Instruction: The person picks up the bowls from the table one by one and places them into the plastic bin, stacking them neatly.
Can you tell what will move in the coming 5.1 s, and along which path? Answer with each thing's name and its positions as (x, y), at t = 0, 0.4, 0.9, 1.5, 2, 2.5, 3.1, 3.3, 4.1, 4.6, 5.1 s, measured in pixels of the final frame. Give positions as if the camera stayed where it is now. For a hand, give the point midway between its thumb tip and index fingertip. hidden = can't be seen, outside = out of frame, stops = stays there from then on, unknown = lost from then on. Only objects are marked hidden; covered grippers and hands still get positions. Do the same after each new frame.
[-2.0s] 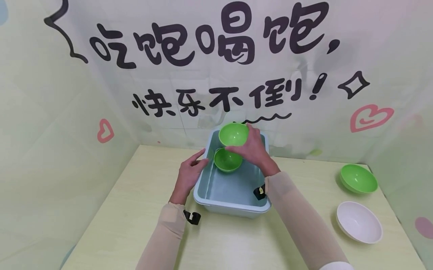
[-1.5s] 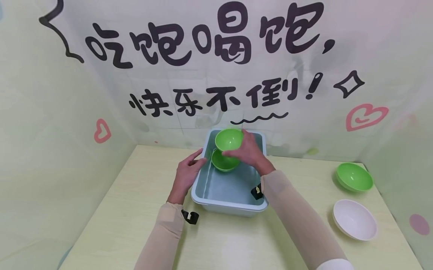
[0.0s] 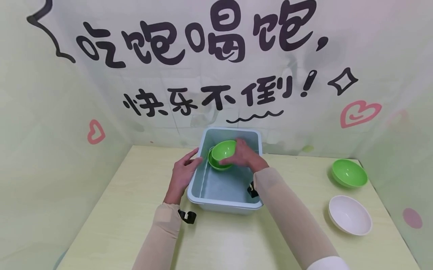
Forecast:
right hand: (222, 150) (222, 151) (224, 158) (225, 155) (226, 158) (223, 152) (218, 142) (215, 137) (227, 121) (248, 127) (270, 134)

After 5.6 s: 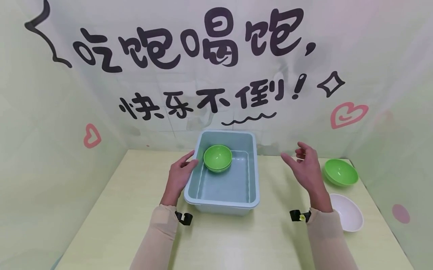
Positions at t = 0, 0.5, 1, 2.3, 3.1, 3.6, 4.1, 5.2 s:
white plastic bowl: (344, 213) (344, 213) (344, 213) (344, 213) (341, 209) (339, 204) (332, 191) (316, 169)
right hand: (285, 149) (304, 164) (325, 179) (336, 207) (335, 209) (334, 203) (327, 192) (310, 170)

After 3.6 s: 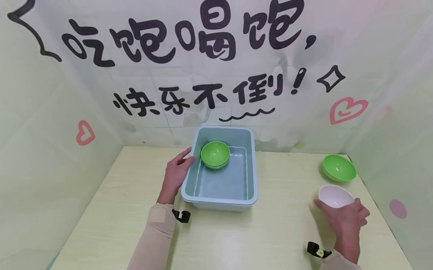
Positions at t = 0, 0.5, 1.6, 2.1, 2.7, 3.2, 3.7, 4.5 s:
white plastic bowl: (338, 201) (331, 189) (314, 166) (309, 160) (305, 149) (299, 141) (288, 132) (278, 123)
right hand: (332, 200) (325, 189) (308, 167) (304, 160) (299, 150) (293, 142) (282, 133) (272, 123)

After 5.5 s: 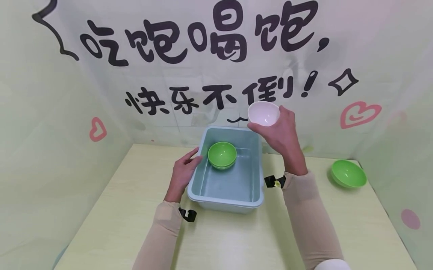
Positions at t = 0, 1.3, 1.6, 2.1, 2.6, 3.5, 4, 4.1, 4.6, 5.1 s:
white plastic bowl: (264, 115) (239, 119) (235, 122) (229, 127) (224, 135) (222, 142) (220, 147) (219, 150) stops
right hand: (256, 117) (233, 121) (230, 123) (223, 129) (217, 137) (218, 141) (215, 148) (216, 150) stops

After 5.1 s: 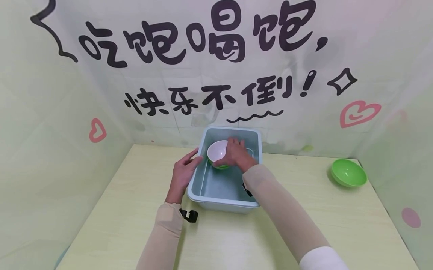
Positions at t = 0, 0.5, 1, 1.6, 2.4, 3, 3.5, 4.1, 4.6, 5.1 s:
right hand: (215, 153) (216, 155) (216, 155) (217, 154) (217, 145) (215, 136) (221, 129) (233, 124) (242, 125) (253, 127)

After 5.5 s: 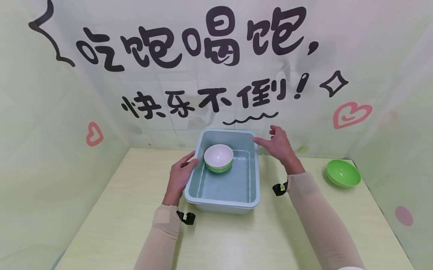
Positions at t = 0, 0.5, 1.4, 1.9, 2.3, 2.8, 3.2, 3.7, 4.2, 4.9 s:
right hand: (257, 131) (271, 137) (299, 147) (320, 154) (333, 160) (340, 167) (344, 172) (342, 174) stops

